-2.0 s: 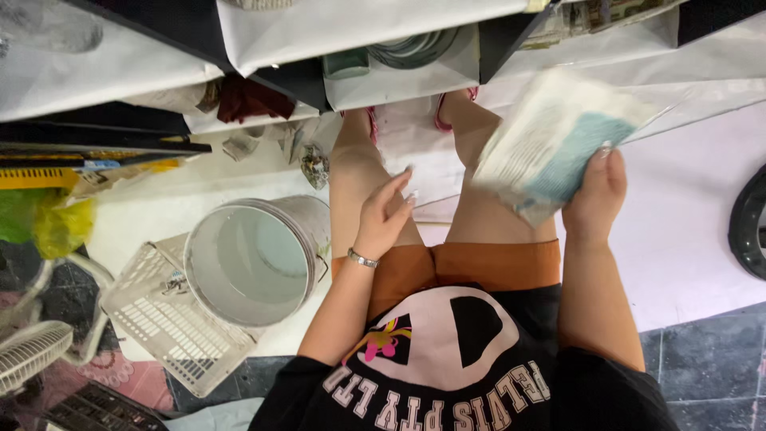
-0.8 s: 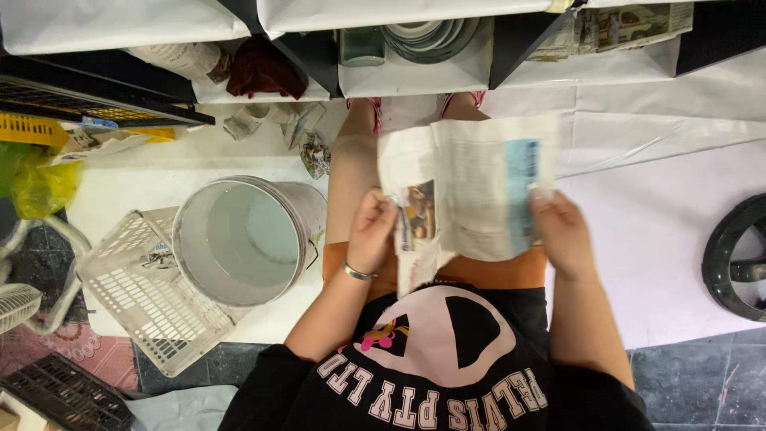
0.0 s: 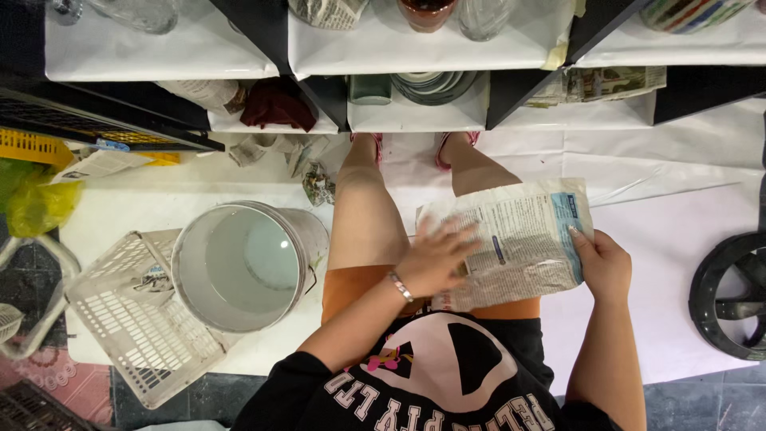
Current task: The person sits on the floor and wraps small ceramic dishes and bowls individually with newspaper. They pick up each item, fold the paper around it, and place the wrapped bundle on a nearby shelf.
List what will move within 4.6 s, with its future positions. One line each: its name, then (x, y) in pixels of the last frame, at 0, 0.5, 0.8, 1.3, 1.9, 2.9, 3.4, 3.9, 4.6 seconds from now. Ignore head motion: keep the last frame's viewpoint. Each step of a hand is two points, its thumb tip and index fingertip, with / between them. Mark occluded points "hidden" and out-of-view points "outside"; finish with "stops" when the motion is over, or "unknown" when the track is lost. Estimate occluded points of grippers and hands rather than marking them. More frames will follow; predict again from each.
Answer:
newspaper sheet with blue panel: (505, 243) (504, 237) (491, 247) (490, 224) (478, 213) (479, 225) (477, 227) (471, 221) (471, 224)
left hand: (465, 288)/(481, 239) (493, 325)/(514, 275) (496, 318)/(508, 275) (442, 288)/(424, 264) (467, 255)/(459, 215) unknown
right hand: (574, 233)/(578, 235) (621, 169)/(645, 143) (593, 144)/(611, 115) (423, 295)/(416, 270) (487, 253)/(511, 210) (479, 272)/(506, 221) (477, 272)/(504, 223) (472, 269)/(498, 220) (466, 271)/(492, 223)

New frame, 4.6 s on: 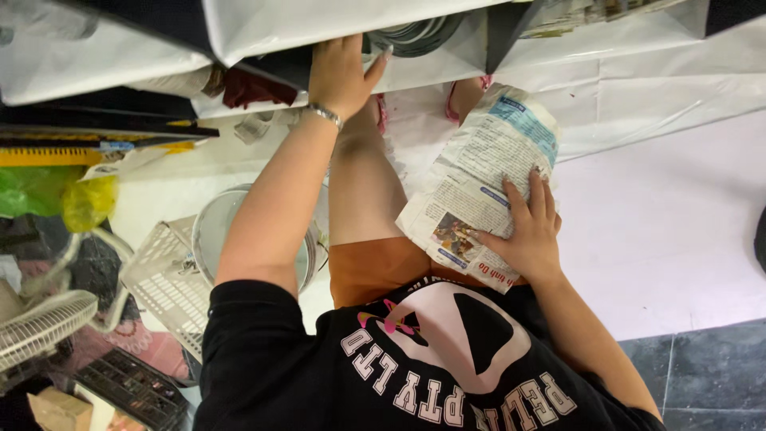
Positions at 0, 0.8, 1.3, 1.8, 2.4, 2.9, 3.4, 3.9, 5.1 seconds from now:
newspaper sheet with blue panel: (482, 186) (485, 182) (485, 184) (485, 185) (484, 183) (499, 163) (499, 163) (499, 163) (492, 184)
small newspaper-wrapped bundle: hidden hidden hidden hidden (347, 86) (493, 203) (494, 225) (500, 224) hidden
left hand: (388, 53)/(361, 13) (370, 22)/(364, 13) (372, 27)/(368, 17) (359, 38)/(353, 39) (337, 117)/(336, 101) (466, 199)/(476, 197) (483, 219)/(490, 214) (495, 218)/(490, 210) outside
right hand: (478, 238)/(508, 182) (475, 239)/(505, 186) (474, 238)/(504, 187) (474, 237)/(505, 187) (475, 238)/(507, 184) (503, 224)/(524, 196) (498, 218)/(502, 201) (514, 215)/(516, 210) (509, 215)/(508, 204)

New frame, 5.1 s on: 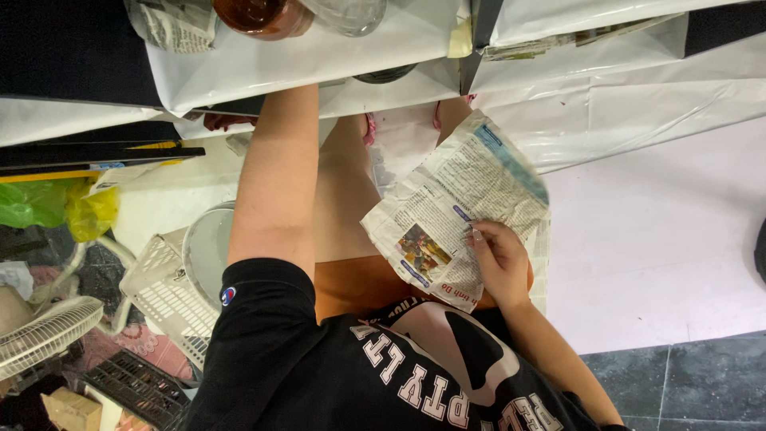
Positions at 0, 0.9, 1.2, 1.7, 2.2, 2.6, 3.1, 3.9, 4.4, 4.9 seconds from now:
newspaper sheet with blue panel: (457, 210) (452, 203) (456, 203) (457, 200) (427, 205) (413, 209) (407, 244) (419, 257) stops
left hand: outside/(295, 2) outside/(313, 1) (325, 1)/(312, 3) unknown
right hand: (477, 239)/(476, 227) (475, 235)/(472, 226) (475, 235)/(472, 227) (470, 234)/(468, 224) (413, 239)/(407, 220) (420, 166)/(416, 159) (368, 140)/(364, 123) (413, 44)/(419, 39) (408, 50)/(412, 44) (438, 79)/(440, 72)

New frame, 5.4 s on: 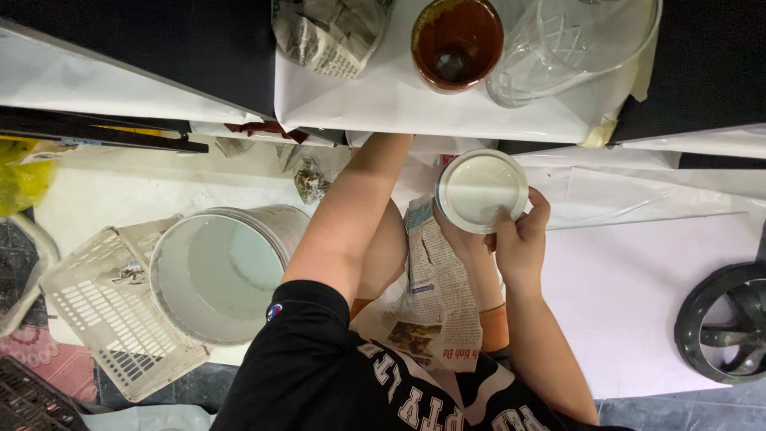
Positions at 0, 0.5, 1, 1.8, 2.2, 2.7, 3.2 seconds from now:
newspaper sheet with blue panel: (436, 290) (436, 290) (436, 290) (461, 257) (449, 257) (455, 273) (455, 273)
small white ceramic dish: (482, 192) (489, 210) (493, 244) (527, 303) (498, 292) (476, 300) (468, 303)
small blue-rimmed ceramic dish: (438, 199) (445, 214) (448, 246) (494, 271) (467, 258) (454, 273) (381, 134)
left hand: (455, 71)/(439, 42) (454, 80)/(439, 48) (456, 227)/(441, 179) (505, 348)/(516, 292) (505, 338)/(514, 321) (458, 273)/(484, 263) (374, 131)/(366, 110)
right hand: (501, 209)/(520, 193) (509, 225)/(523, 206) (514, 261)/(527, 239) (542, 330)/(550, 299) (517, 313)/(534, 287) (498, 312)/(507, 283) (497, 311)/(497, 279)

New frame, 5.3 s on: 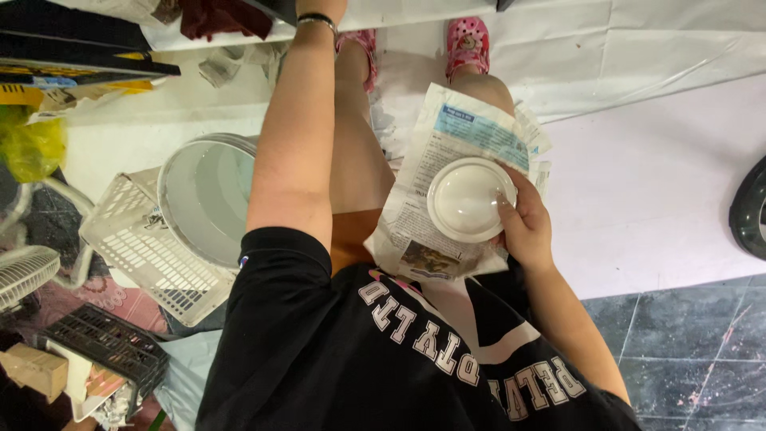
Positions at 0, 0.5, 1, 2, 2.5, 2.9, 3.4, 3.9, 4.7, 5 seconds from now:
newspaper sheet with blue panel: (455, 182) (455, 182) (455, 182) (494, 165) (505, 167) (507, 163) (520, 157) (508, 150) (497, 160) (494, 159)
small white ceramic dish: (472, 200) (465, 204) (465, 202) (486, 186) (503, 186) (492, 188) (500, 186) (504, 185) (492, 192) (494, 188)
right hand: (502, 197)/(501, 170) (494, 204)/(495, 173) (496, 199)/(493, 168) (524, 249)/(538, 246) (527, 247)/(538, 234) (536, 222)/(543, 213) (555, 212)/(590, 192) (532, 202)/(524, 188) (482, 251)/(515, 188) (482, 243)/(493, 199)

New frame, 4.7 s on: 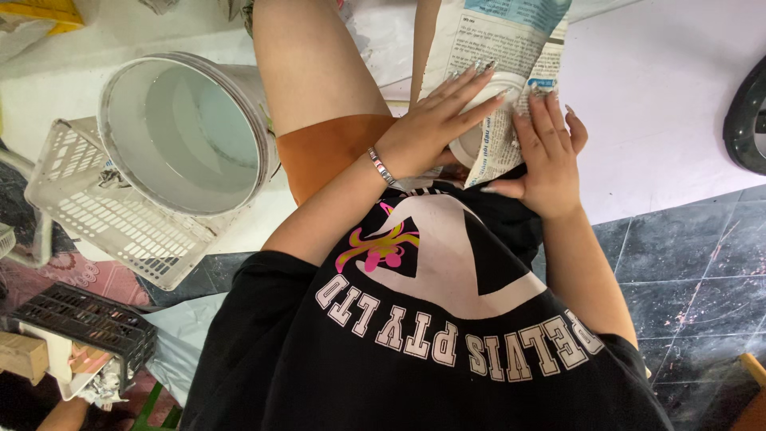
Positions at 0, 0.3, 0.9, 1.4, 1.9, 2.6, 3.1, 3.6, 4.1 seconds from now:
left hand: (467, 148)/(506, 98) (438, 157)/(490, 130) (433, 185)/(454, 168) (453, 190)/(473, 183) (479, 135)/(505, 118) (463, 173)/(489, 132) (473, 173)/(504, 133) (472, 161)/(518, 141) (476, 164)/(513, 144)
right hand: (486, 183)/(519, 111) (485, 176)/(494, 128) (477, 177)/(477, 134) (463, 183)/(471, 144) (479, 153)/(492, 137) (478, 155)/(531, 104) (503, 160)/(568, 108) (524, 151)/(561, 118) (591, 122)/(604, 83)

